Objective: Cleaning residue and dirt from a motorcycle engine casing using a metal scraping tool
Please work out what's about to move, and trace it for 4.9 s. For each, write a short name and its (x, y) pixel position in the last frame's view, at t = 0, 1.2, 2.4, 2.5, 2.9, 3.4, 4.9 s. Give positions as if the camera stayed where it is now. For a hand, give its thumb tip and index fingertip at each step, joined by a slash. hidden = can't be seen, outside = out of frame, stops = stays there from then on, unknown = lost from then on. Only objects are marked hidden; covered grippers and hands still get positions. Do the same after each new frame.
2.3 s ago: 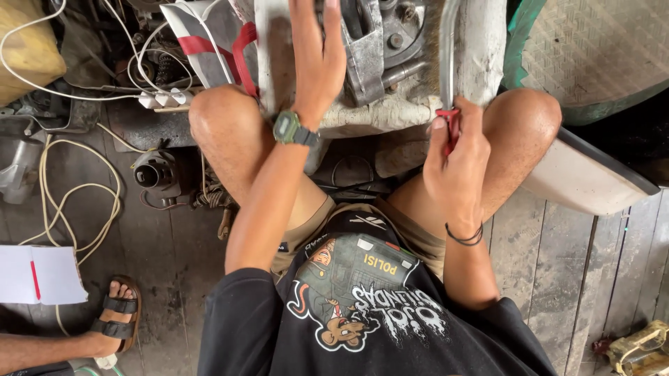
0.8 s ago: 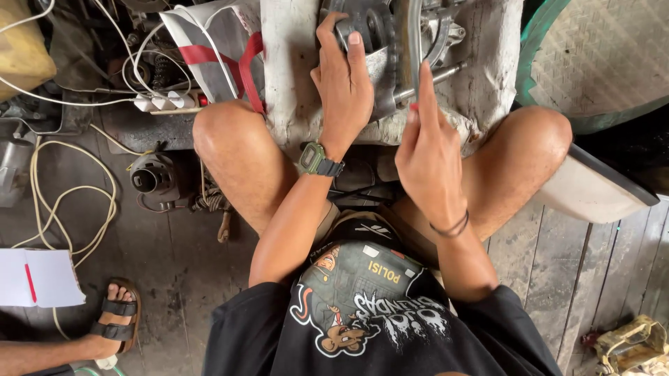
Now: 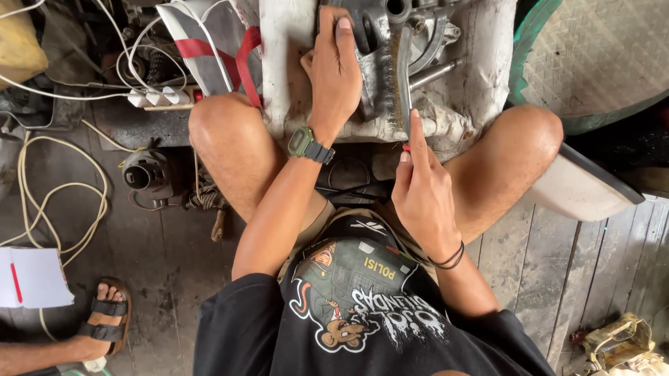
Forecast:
wire brush with red handle: (403, 94) (400, 44) (393, 117) (389, 81) (390, 118) (393, 109) (395, 79)
left hand: (344, 28)/(358, 25) (350, 31)/(352, 9) (350, 33)/(352, 20) (349, 31)/(352, 18) (326, 16)/(360, 28) (329, 19)/(356, 17) (333, 19)/(359, 24)
right hand: (408, 162)/(419, 113) (406, 105)/(417, 48) (403, 176)/(411, 129) (398, 143)/(405, 94) (403, 178)/(408, 131) (407, 168)/(409, 121) (408, 137)/(410, 95)

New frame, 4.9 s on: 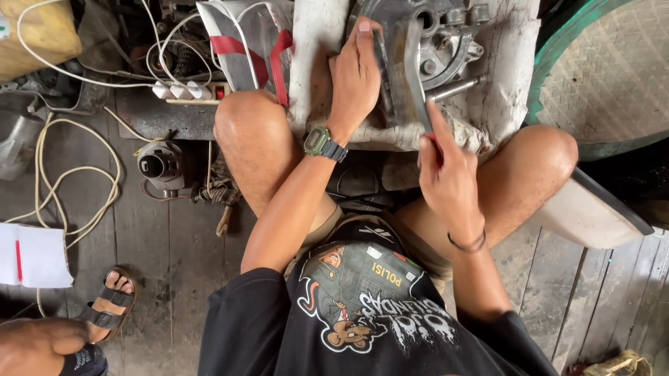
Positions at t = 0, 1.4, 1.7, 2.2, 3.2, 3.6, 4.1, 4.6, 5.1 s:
wire brush with red handle: (417, 89) (415, 123) (405, 67) (408, 64) (410, 59) (412, 106) (412, 96) (414, 100) (419, 97)
right hand: (425, 144)/(431, 104) (421, 178)/(432, 132) (409, 134)/(422, 84) (414, 126)/(424, 76) (416, 121)/(427, 70) (418, 161)/(431, 117) (419, 150)/(426, 106) (420, 157)/(427, 114) (424, 150)/(433, 108)

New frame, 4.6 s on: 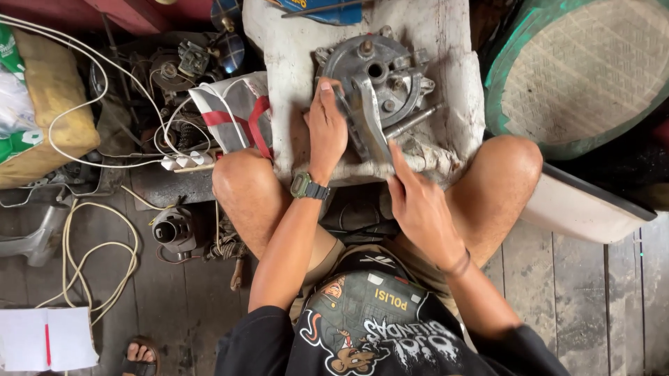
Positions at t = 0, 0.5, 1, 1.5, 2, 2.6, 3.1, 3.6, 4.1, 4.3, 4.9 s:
wire brush with red handle: (376, 132) (380, 128) (383, 141) (387, 150) (384, 153) (368, 120) (371, 108) (366, 99) (359, 91) (374, 127) (370, 131)
left hand: (318, 84)/(346, 93) (319, 83)/(344, 92) (326, 84)/(344, 87) (325, 83)/(346, 84) (327, 85)/(348, 86) (328, 83)/(348, 87) (328, 84)/(345, 78) (326, 84)/(345, 80) (326, 84)/(345, 86) (327, 87)/(347, 90) (328, 87)/(349, 93)
right hand: (391, 179)/(390, 141) (394, 173)/(394, 136) (398, 179)/(401, 142) (400, 190)/(402, 153) (399, 194)/(400, 157) (385, 165)/(387, 122) (387, 140)/(382, 109) (380, 129)/(377, 95) (366, 127)/(370, 90) (379, 177)/(387, 139) (391, 189)/(386, 142)

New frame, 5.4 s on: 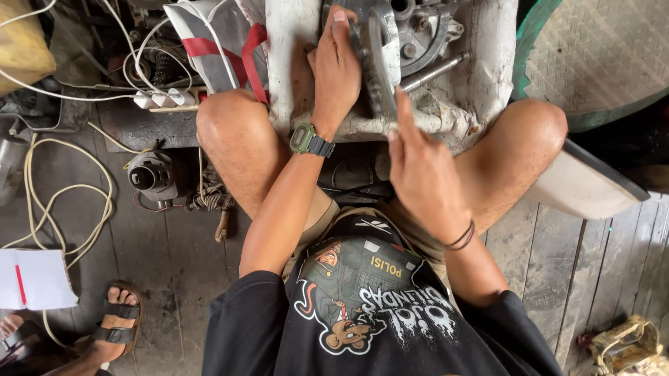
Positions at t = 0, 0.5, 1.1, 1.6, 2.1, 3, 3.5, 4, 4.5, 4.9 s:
wire brush with red handle: (383, 81) (395, 74) (403, 118) (406, 131) (401, 114) (408, 117) (426, 108) (436, 104) (395, 85) (395, 93)
left hand: (339, 23)/(363, 24) (339, 21)/(362, 21) (338, 21)/(362, 22) (337, 23)/(361, 22) (337, 24)/(359, 21) (338, 23)/(360, 23) (379, 51)/(342, 11) (389, 52)/(344, 11) (358, 34)/(349, 18) (359, 36)/(354, 21)
right hand: (394, 133)/(406, 85) (415, 118)/(410, 83) (417, 157)/(418, 123) (421, 170)/(422, 137) (416, 153)/(418, 119) (416, 164)/(422, 124) (430, 168)/(442, 121) (440, 158)/(452, 113) (403, 138)/(416, 101) (400, 132)/(411, 126)

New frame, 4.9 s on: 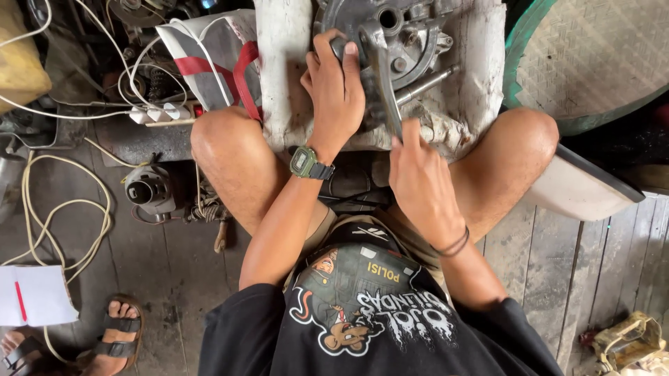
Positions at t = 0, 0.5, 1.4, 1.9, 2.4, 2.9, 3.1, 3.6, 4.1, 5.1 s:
wire brush with red handle: (390, 107) (392, 76) (397, 46) (392, 61) (390, 68) (398, 82) (399, 66) (402, 67) (408, 56) (388, 55)
right hand: (396, 145)/(407, 139) (398, 122)/(408, 95) (403, 86)/(412, 80) (400, 104)/(411, 94) (399, 112)/(409, 99) (404, 122)/(415, 100) (406, 108)/(417, 94) (406, 111)/(418, 98) (410, 93)/(415, 84) (397, 99)/(409, 83)

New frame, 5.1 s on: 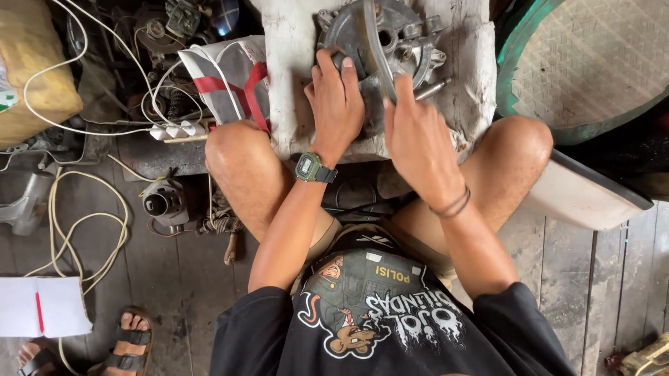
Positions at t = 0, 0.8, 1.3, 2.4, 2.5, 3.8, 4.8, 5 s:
wire brush with red handle: (382, 68) (385, 81) (393, 77) (399, 102) (392, 92) (379, 59) (387, 96) (384, 84)
left hand: (348, 63)/(343, 51) (341, 63)/(346, 54) (341, 62)/(333, 48) (339, 64)/(343, 55) (339, 63)/(343, 55) (338, 61)/(341, 54) (334, 63)/(324, 47) (336, 63)/(329, 52)
right hand: (391, 107)/(401, 92) (390, 119)/(403, 109) (400, 115)/(404, 106) (405, 133)/(415, 119) (396, 129)/(407, 118) (385, 98)/(398, 86) (389, 131)/(397, 116) (387, 112)/(394, 105)

